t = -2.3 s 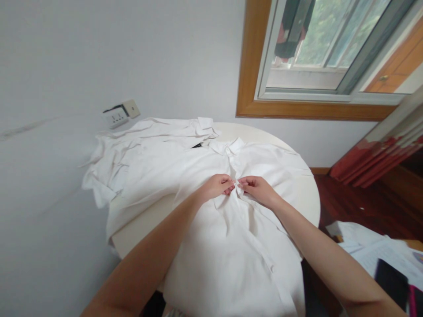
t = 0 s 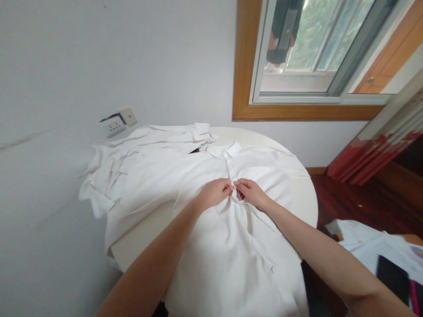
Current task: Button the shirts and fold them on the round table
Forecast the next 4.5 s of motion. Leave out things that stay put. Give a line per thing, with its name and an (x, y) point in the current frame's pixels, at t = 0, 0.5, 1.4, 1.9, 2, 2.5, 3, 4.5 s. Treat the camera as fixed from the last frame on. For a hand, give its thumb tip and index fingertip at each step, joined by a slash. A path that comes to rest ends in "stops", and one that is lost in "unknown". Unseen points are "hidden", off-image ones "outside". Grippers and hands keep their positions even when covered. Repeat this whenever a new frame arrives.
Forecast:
white button-up shirt: (235, 216) (232, 214) (232, 192) (232, 188) (232, 188) (234, 194) stops
left hand: (233, 188)/(230, 194) (197, 156)/(196, 153) (191, 118)/(195, 115) (209, 149)/(214, 134) (216, 155)/(219, 142) (236, 182)/(232, 182) (233, 187)/(231, 186) (231, 187)/(229, 184)
right hand: (234, 184)/(238, 194) (257, 149)/(256, 143) (269, 129)/(270, 127) (251, 149)/(249, 139) (252, 151)/(249, 146) (248, 179)/(250, 182) (238, 184)/(237, 188) (236, 182)/(233, 184)

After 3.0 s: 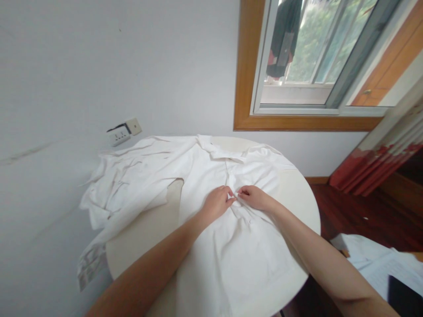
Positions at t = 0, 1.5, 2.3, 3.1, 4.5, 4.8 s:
right hand: (239, 196)/(238, 200) (237, 194)/(234, 196) (236, 191)/(233, 192) (235, 195)/(232, 195) stops

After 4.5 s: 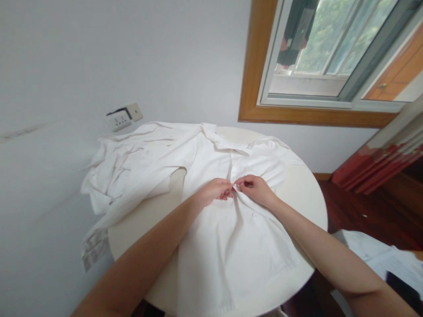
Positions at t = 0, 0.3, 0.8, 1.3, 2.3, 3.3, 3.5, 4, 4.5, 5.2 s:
white button-up shirt: (237, 200) (236, 200) (237, 201) (236, 201) (236, 202) (236, 202) (236, 202) (236, 202) (238, 205) (247, 208)
left hand: (238, 187)/(234, 191) (238, 187)/(234, 191) (237, 187)/(234, 190) (238, 188)/(235, 192) (234, 188)/(233, 191) (238, 190)/(235, 192) (238, 192)/(235, 194) (239, 190)/(235, 192) (234, 192)/(232, 197) (231, 230)/(232, 209)
right hand: (238, 187)/(235, 186) (239, 187)/(238, 187) (239, 189)/(237, 189) (238, 188)/(234, 187) (240, 190)/(235, 189) (237, 188)/(240, 193) (236, 187)/(238, 193) (236, 184)/(241, 194) (274, 184)/(283, 197) (310, 170)/(309, 171)

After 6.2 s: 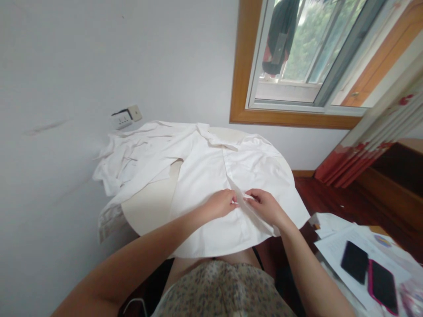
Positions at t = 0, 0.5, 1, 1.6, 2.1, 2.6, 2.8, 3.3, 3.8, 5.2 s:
left hand: (237, 205)/(236, 204) (238, 205)/(234, 208) (238, 204)/(235, 206) (238, 205)/(234, 207) (235, 205)/(232, 206) (236, 208)/(233, 207) (234, 206)/(233, 208) (232, 206)/(232, 207) (232, 207)/(231, 208) (225, 184)/(225, 187)
right hand: (247, 200)/(242, 200) (242, 206)/(238, 202) (244, 207)/(236, 203) (239, 201)/(237, 205) (236, 201)/(237, 205) (235, 202)/(237, 209) (236, 202)/(237, 210) (236, 204)/(236, 209) (235, 200)/(240, 210) (243, 190)/(240, 194)

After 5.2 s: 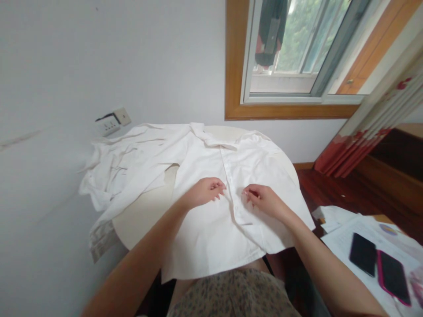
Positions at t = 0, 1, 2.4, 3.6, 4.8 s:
white button-up shirt: (231, 195) (231, 199) (233, 200) (232, 210) (231, 210)
left hand: (225, 188)/(226, 191) (223, 210)/(231, 199) (218, 187)/(226, 186) (227, 202)/(230, 188) (198, 162)/(201, 156)
right hand: (245, 193)/(243, 198) (243, 190)/(237, 188) (235, 183)/(234, 186) (235, 203)/(234, 191) (242, 154)/(240, 158)

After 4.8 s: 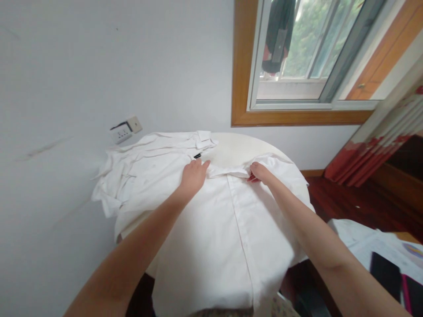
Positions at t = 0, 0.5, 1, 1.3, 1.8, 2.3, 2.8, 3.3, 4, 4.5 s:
white button-up shirt: (238, 222) (236, 216) (235, 216) (235, 211) (235, 211) (235, 211) (235, 210) (236, 210) (238, 215) (239, 217)
left hand: (205, 172)/(208, 165) (204, 157)/(204, 157) (219, 169)/(219, 164) (222, 171)/(220, 163) (222, 166)/(220, 162) (226, 171)/(226, 162) (226, 171)/(226, 163) (215, 167)/(206, 161) (215, 167)/(209, 161) (220, 184)/(218, 175)
right hand: (249, 163)/(246, 167) (242, 161)/(240, 151) (229, 175)/(229, 169) (228, 170)/(229, 166) (229, 165)/(231, 160) (226, 166)/(229, 159) (251, 159)/(256, 155) (240, 160)/(246, 156) (244, 158)/(245, 159) (237, 183)/(238, 174)

